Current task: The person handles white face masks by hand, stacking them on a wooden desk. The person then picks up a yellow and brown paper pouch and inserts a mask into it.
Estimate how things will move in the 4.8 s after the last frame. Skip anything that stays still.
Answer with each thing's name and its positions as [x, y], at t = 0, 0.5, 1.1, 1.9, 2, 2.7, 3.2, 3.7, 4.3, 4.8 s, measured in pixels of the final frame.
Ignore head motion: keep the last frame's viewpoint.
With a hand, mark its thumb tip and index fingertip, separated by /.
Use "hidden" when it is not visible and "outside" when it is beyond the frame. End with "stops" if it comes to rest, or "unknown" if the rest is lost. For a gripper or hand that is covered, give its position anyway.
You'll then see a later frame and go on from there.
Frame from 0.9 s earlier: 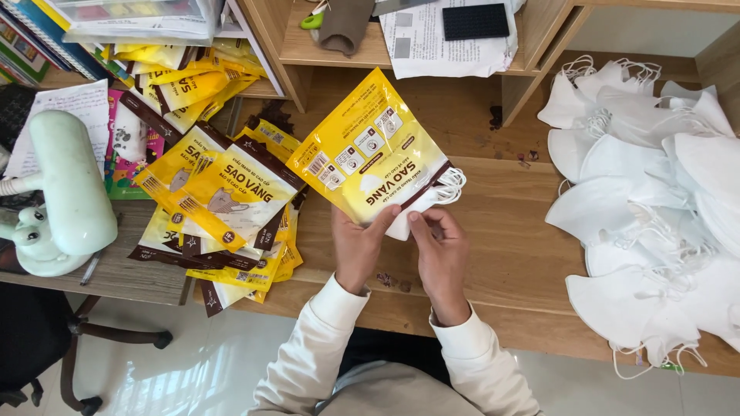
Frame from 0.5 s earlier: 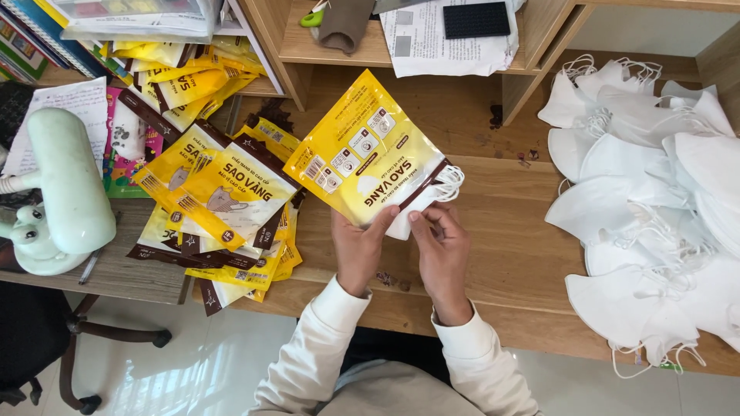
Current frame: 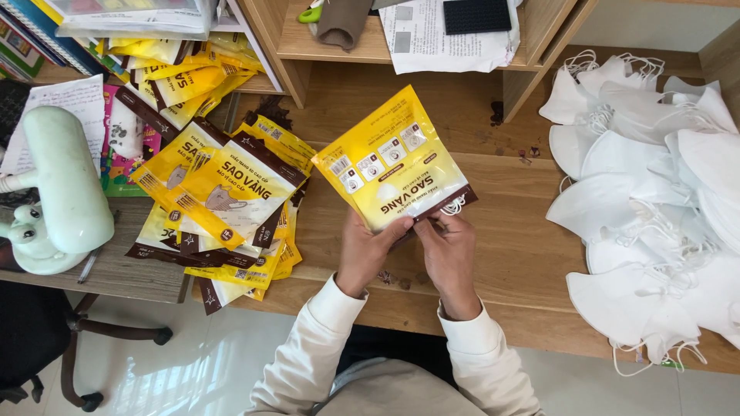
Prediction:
yellow and brown pouch: [393, 162] [394, 171] [409, 189] [410, 190] [407, 188] [396, 184] [393, 184] [395, 188] [386, 185] [393, 191]
left hand: [421, 219]/[392, 186] [416, 220]/[392, 190] [427, 244]/[406, 204] [428, 249]/[409, 208] [427, 247]/[406, 207] [417, 243]/[392, 201] [416, 241]/[393, 203] [413, 246]/[394, 209] [409, 243]/[388, 204] [390, 252]/[360, 207]
right hand: [411, 213]/[411, 209] [417, 222]/[410, 217] [465, 217]/[475, 202] [470, 219]/[473, 224] [468, 218]/[471, 223] [449, 208]/[442, 216] [446, 209]/[438, 223] [444, 208]/[438, 224] [431, 216]/[428, 226] [413, 223]/[412, 222]

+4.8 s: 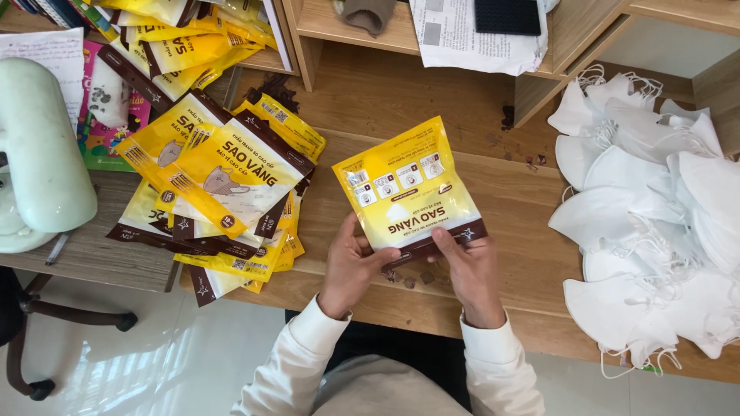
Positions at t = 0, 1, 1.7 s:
yellow and brown pouch: [410, 191] [412, 194] [379, 179]
left hand: [403, 254]/[370, 203] [410, 257]/[369, 202] [368, 198]/[352, 173]
right hand: [434, 226]/[430, 224] [425, 223]/[429, 236] [389, 236]/[402, 208]

